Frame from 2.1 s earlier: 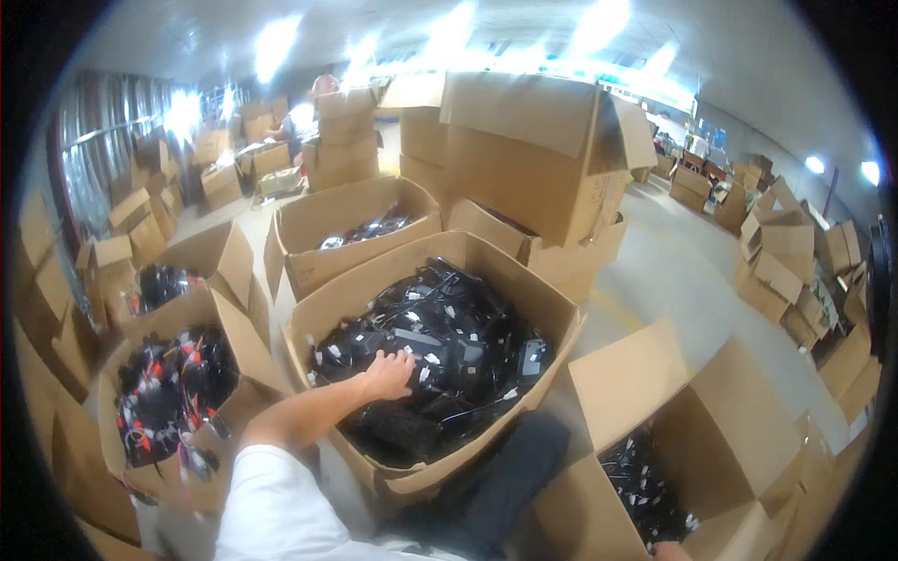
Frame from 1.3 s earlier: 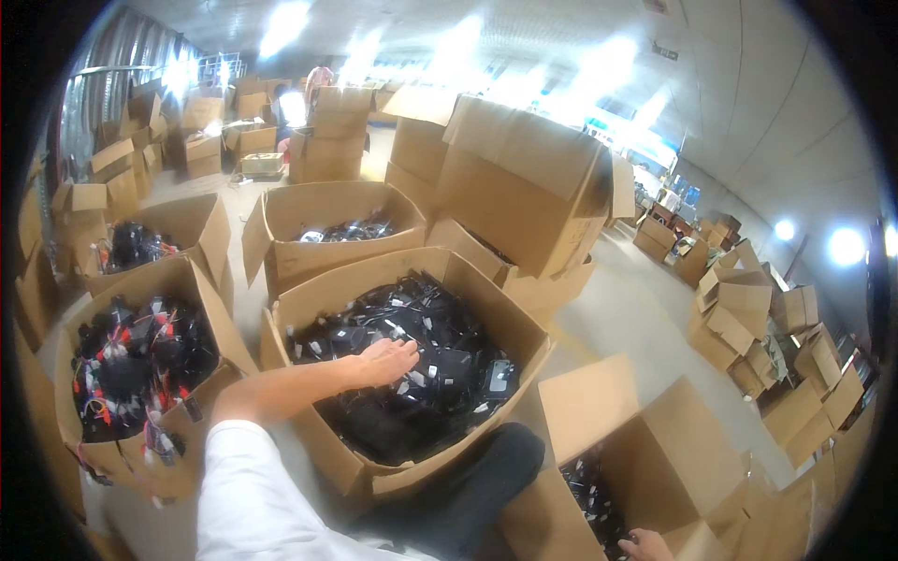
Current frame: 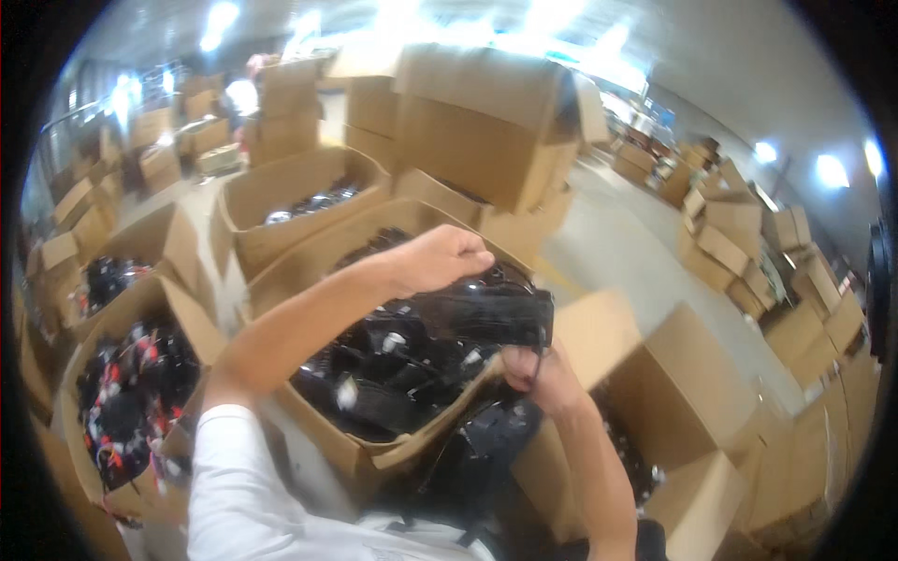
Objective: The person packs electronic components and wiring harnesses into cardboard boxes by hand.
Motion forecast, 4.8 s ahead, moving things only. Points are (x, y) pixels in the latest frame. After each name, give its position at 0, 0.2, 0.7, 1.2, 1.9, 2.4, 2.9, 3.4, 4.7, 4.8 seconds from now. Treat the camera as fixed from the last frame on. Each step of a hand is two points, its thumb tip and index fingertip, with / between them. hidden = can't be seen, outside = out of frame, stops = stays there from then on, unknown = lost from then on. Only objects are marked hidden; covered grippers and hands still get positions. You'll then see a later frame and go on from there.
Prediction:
black wired display module: (484, 314) (551, 316) (671, 354) (663, 353) (671, 371) (653, 437) (647, 453) hidden hidden hidden
black wired display module: (494, 428) (524, 405) (628, 415) (664, 444) (662, 390) (671, 419) (666, 438) (667, 425) (653, 473) (661, 472)
left hand: (493, 259)/(482, 273) (535, 237)/(524, 254) (625, 337)/(612, 336) (651, 358)/(652, 356) (655, 382)/(655, 371) (676, 406)/(678, 381) (673, 402)/(664, 400) (659, 428)/(653, 425) (650, 470)/(628, 456) (656, 478)/(637, 475)
right hand: (508, 346)/(512, 346) (573, 317)/(569, 330) (694, 347)/(683, 362) (728, 401)/(718, 403) (716, 377)/(702, 387) (695, 431)/(680, 427) (683, 455)/(674, 445) (697, 442)/(692, 441) (643, 485)/(649, 483) (635, 492)/(641, 488)

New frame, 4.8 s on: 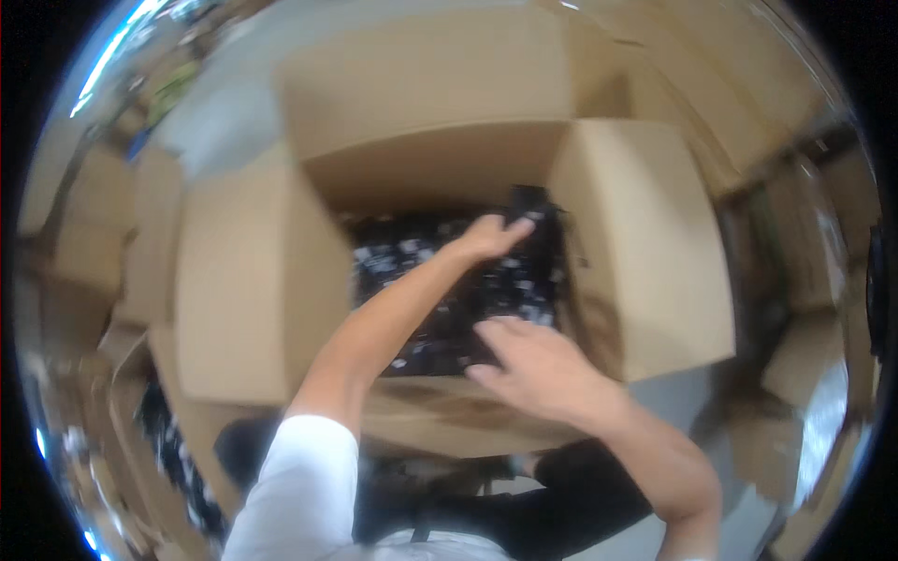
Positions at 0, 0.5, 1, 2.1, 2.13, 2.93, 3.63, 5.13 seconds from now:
black wired display module: hidden (131, 450) (152, 411) (118, 444) (120, 448) (102, 458) (143, 510) (344, 330)
black wired display module: hidden hidden hidden hidden hidden (83, 481) (180, 419) hidden
left hand: (530, 225)/(508, 237) (137, 375)/(137, 364) (137, 407)/(143, 421) (106, 421)/(117, 408) (108, 423)/(118, 411) (92, 498)/(82, 490) (158, 428)/(105, 359) (280, 277)/(318, 265)
right hand: (481, 369)/(492, 335) (443, 412)/(443, 363) (455, 367)/(457, 325) (253, 398)/(224, 342) (251, 402)/(221, 344) (125, 429)/(143, 424) (219, 466)/(215, 383) (374, 233)/(386, 225)

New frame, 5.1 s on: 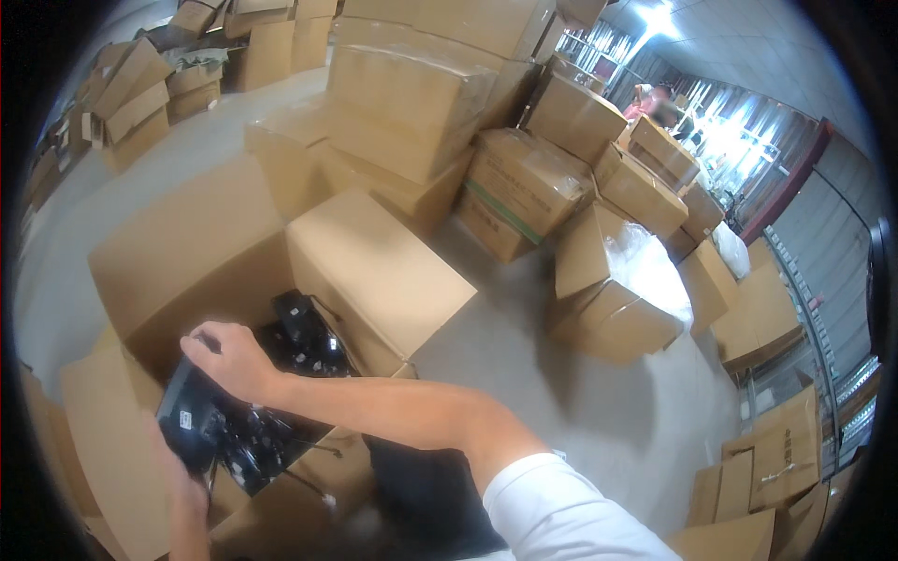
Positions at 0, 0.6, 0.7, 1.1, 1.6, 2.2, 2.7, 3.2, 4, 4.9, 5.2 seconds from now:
black wired display module: (196, 407) (90, 429) (106, 427) hidden (141, 326) (259, 334) (268, 328) (248, 340) hidden hidden hidden
black wired display module: hidden (108, 431) (94, 438) hidden (155, 334) hidden hidden hidden hidden hidden hidden
left hand: (149, 418)/(169, 403) (86, 463)/(93, 435) (86, 464)/(87, 438) unknown
right hand: (188, 342)/(194, 342) (176, 372)/(169, 393) (188, 397)/(178, 405) (181, 360)/(185, 362) (219, 406)/(213, 383) (305, 358)/(307, 346) (302, 365)/(303, 353) (287, 401)/(284, 385) (289, 403)/(284, 385) (217, 510)/(154, 447) (156, 542)/(119, 499)

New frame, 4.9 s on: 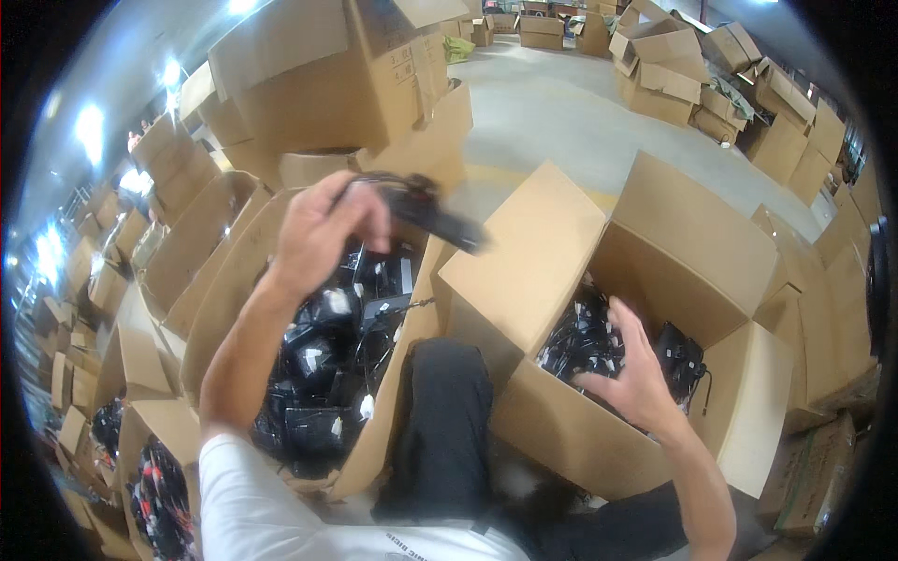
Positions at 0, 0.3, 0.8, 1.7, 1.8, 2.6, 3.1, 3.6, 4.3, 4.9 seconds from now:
black wired display module: (435, 222) (626, 325) (692, 335) (687, 282) (672, 279) (639, 314) hidden hidden hidden hidden
black wired display module: hidden hidden hidden (590, 231) (643, 271) (632, 303) (634, 314) (646, 321) (629, 314) (627, 337)
left hand: (360, 186)/(372, 214) (494, 234)/(517, 262) (408, 304)/(385, 300) (591, 192)/(593, 188) (626, 221)/(628, 215) (610, 258)/(613, 266) (613, 274)/(619, 290) (623, 311)/(621, 315) (628, 308)/(624, 317) (627, 341)/(620, 344)
right hand: (586, 373)/(618, 304) (575, 328)/(591, 283) (679, 362)/(679, 348) (713, 305)/(703, 287) (715, 306)/(697, 287) (690, 303)/(677, 308) (685, 305)/(684, 308) (704, 307)/(684, 304) (683, 355)/(684, 347) (669, 370)/(679, 357)

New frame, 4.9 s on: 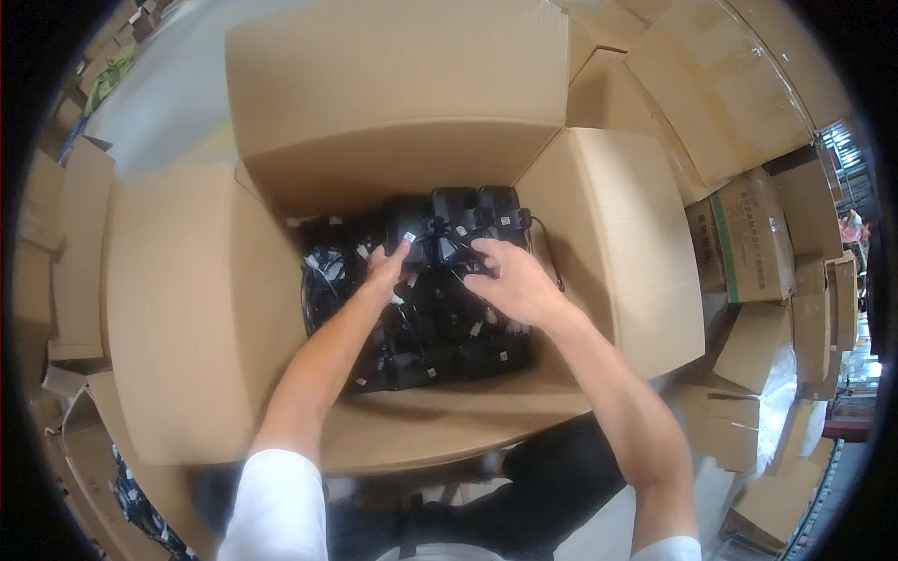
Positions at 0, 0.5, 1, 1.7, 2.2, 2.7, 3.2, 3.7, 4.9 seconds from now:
black wired display module: hidden hidden hidden hidden (156, 404) hidden (147, 354) (267, 226) (366, 276)
black wired display module: hidden hidden hidden hidden hidden (103, 502) (294, 308) (468, 245) (372, 314)
left hand: (412, 240)/(409, 245) (428, 249)/(409, 260) (130, 427)/(123, 403) (169, 382)/(158, 373) (173, 404)/(160, 395) unknown
right hand: (475, 282)/(483, 243) (446, 300)/(454, 268) (422, 349)/(423, 311) (410, 336)/(410, 299) (439, 339)/(438, 303) (358, 388)/(351, 350) (357, 348)/(335, 305) (464, 272)/(462, 227) (446, 258)/(420, 233)

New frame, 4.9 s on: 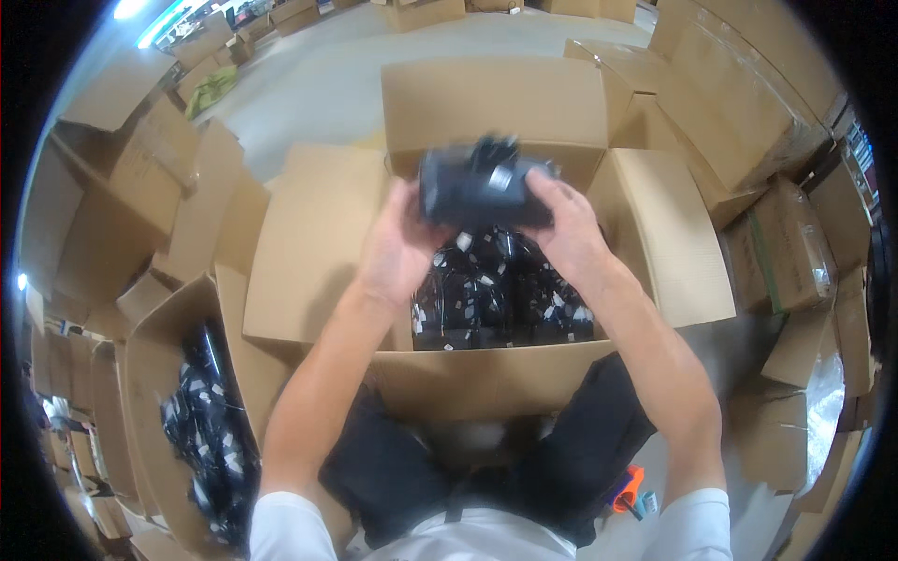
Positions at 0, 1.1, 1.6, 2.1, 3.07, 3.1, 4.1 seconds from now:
black wired display module: (485, 191) (449, 206) (443, 246) (466, 243) hidden hidden hidden
left hand: (404, 186)/(437, 188) (432, 212)/(440, 218) (440, 245)/(439, 254) (460, 240)/(459, 242) (448, 237)/(443, 232) (437, 245)/(435, 234) (184, 403)/(171, 403)
right hand: (529, 173)/(514, 177) (502, 261)/(501, 259) (493, 261)/(491, 241) (511, 257)/(508, 236) (515, 261)/(513, 253) (526, 269)/(524, 260) (563, 299)/(564, 285)

